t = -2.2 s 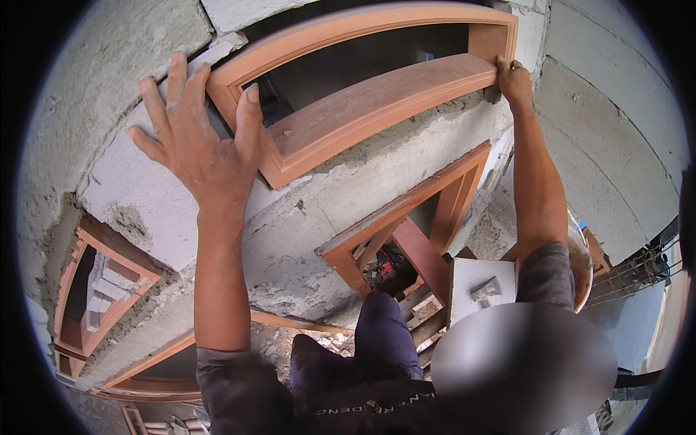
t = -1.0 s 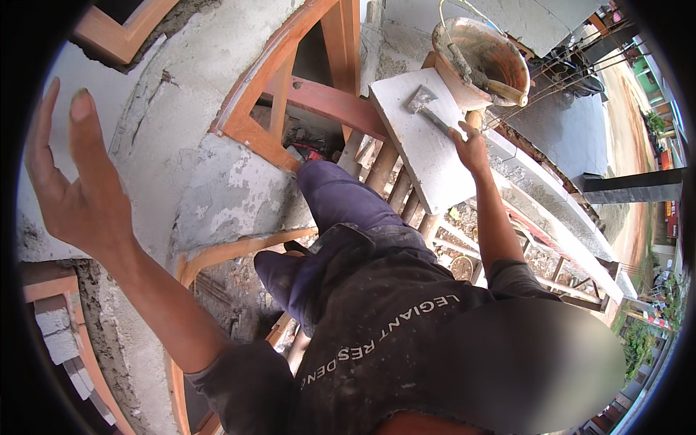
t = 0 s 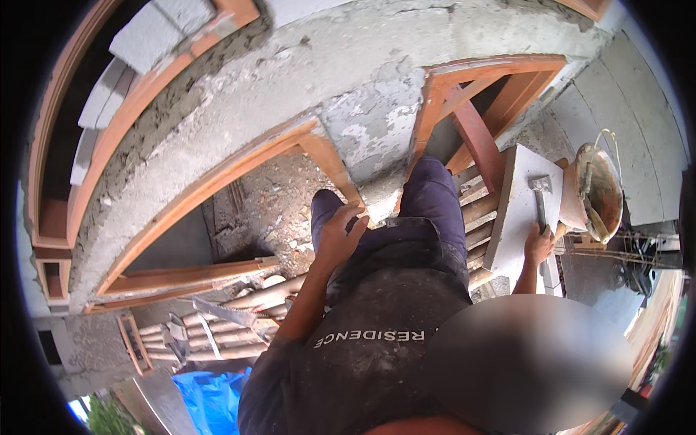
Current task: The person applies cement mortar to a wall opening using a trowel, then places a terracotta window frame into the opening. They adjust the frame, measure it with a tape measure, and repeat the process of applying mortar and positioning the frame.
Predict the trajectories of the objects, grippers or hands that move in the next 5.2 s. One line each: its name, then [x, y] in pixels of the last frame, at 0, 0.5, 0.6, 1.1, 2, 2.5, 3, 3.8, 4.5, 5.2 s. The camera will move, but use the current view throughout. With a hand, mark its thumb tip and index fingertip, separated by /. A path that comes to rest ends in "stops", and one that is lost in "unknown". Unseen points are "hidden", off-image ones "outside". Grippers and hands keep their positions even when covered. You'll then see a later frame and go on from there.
orange and black tape measure: hidden hidden [298, 302] [291, 298] [437, 159] [453, 171] [445, 149] [446, 146] [446, 142] [528, 125]
left hand: [364, 221]/[360, 211] [312, 283]/[287, 281] [316, 299]/[285, 293] [280, 285]/[284, 281] [432, 129]/[429, 125] outside outside outside outside [583, 36]/[576, 37]
right hand: [536, 225]/[548, 224] [519, 153]/[533, 147] [504, 155]/[517, 145] [446, 189]/[452, 180] [433, 167]/[432, 145] [429, 154]/[427, 150] [422, 134]/[418, 137] [421, 125]/[419, 127] [419, 127]/[417, 130] [508, 113]/[504, 115]

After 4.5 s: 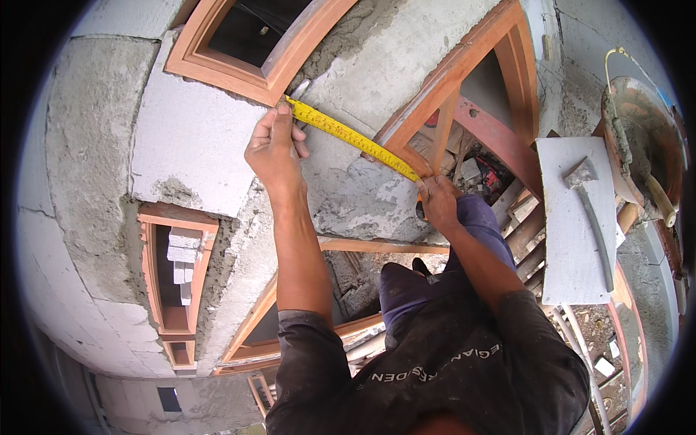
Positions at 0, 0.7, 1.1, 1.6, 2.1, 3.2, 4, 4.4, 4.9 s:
orange and black tape measure: [423, 203] [513, 122] [538, 85] [539, 73] [536, 71] [483, 224] [379, 304] [376, 341] [385, 357]
left hand: [285, 105]/[290, 108] outside outside outside outside [483, 162]/[478, 160] [371, 290]/[393, 285] [365, 336]/[372, 340] [384, 355]/[375, 366]
right hand: [419, 184]/[424, 185] [503, 110]/[504, 114] [529, 77]/[528, 83] [524, 66]/[526, 71] [522, 65]/[524, 69] [491, 186]/[481, 177] [365, 282]/[364, 277] [377, 260]/[380, 261] [341, 266]/[347, 264]

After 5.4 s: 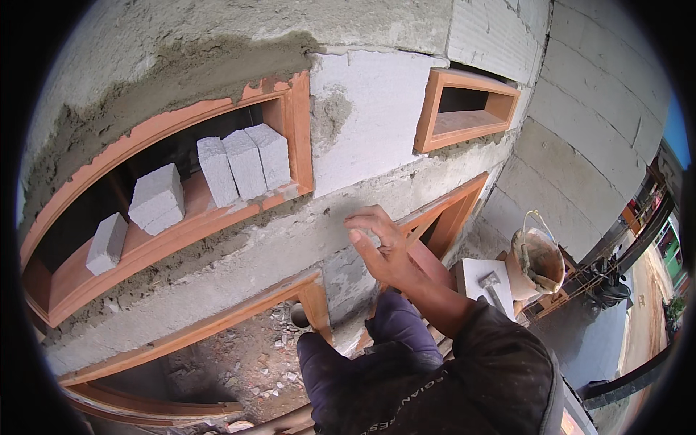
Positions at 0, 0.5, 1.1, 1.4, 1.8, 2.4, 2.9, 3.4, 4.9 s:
terracotta rectangular window frame: [468, 109] [468, 109] [468, 109] [468, 109] [446, 114] [451, 114] [455, 114] [492, 126] [412, 316]
right hand: [351, 235]/[349, 224] [397, 223]/[395, 214] [421, 239]/[419, 239] [504, 145]/[496, 139] [510, 85]/[491, 90] [493, 75]/[477, 78] [499, 72]/[483, 74] [532, 92]/[517, 92] [532, 269]/[537, 276]

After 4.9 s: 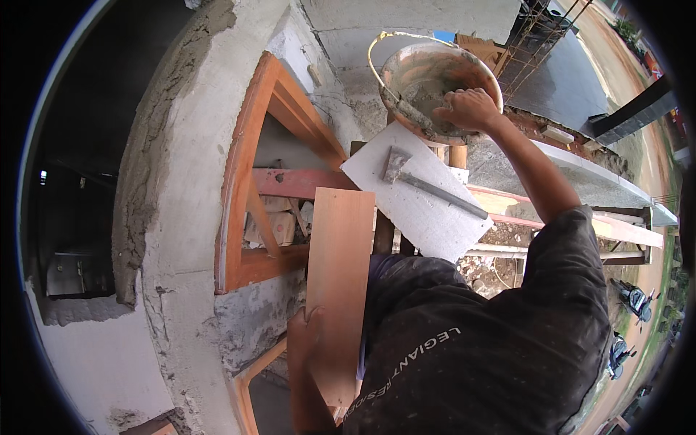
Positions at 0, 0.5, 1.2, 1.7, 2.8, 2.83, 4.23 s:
wooden-handled mortar trowel: [448, 107] [474, 92] [470, 111] [373, 36] [93, 239] [94, 231] [458, 83]
left hand: [320, 310]/[318, 310] [315, 312]/[314, 311] [311, 313]/[311, 313] [320, 301]/[322, 304] [315, 300]/[316, 304] [315, 300]/[316, 304] [305, 311]/[309, 312]
right hand: [437, 112]/[454, 110] [488, 94]/[488, 87] [492, 118]/[501, 122] [435, 28]/[447, 27] [101, 186]/[114, 132] [103, 174]/[118, 122] [489, 86]/[496, 89]

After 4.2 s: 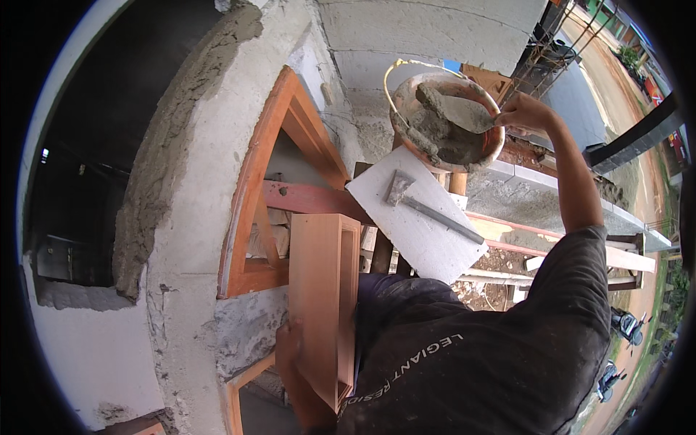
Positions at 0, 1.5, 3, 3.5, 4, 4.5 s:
wooden-handled mortar trowel: [476, 116] [184, 81] [485, 130] [294, 2] outside outside
left hand: [299, 318]/[302, 320] [309, 307]/[310, 310] [300, 314]/[301, 317] [305, 309]/[305, 314] stops
right hand: [503, 122]/[509, 126] [201, 47]/[219, 27] [509, 140]/[512, 139] outside/[343, 1] outside outside

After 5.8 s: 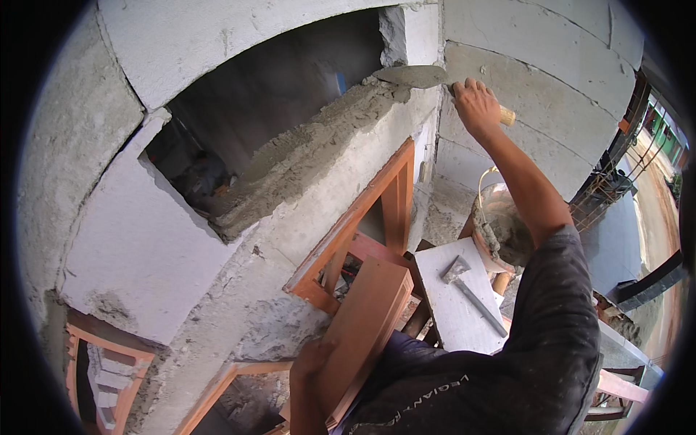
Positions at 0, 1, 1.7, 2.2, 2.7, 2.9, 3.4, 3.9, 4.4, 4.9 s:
wooden-handled mortar trowel: [433, 79] [524, 233] [526, 241] [465, 110] [404, 70] [399, 83] [403, 90] [533, 193] [522, 253] [526, 236]
left hand: [336, 342]/[331, 345] [323, 341]/[322, 346] [322, 343]/[317, 349] [334, 342]/[328, 349] [337, 340]/[333, 345] [336, 340]/[333, 345] [336, 340]/[333, 344] [327, 339]/[327, 346] [323, 340]/[321, 346] [323, 344]/[322, 349]
right hand: [460, 96]/[461, 91] [533, 239]/[531, 229] [546, 247]/[548, 253] [497, 122]/[504, 127] [432, 68]/[443, 71] [423, 72]/[441, 73] [423, 78]/[439, 84] [553, 202]/[564, 201] [521, 252]/[528, 251] [541, 246]/[545, 252]

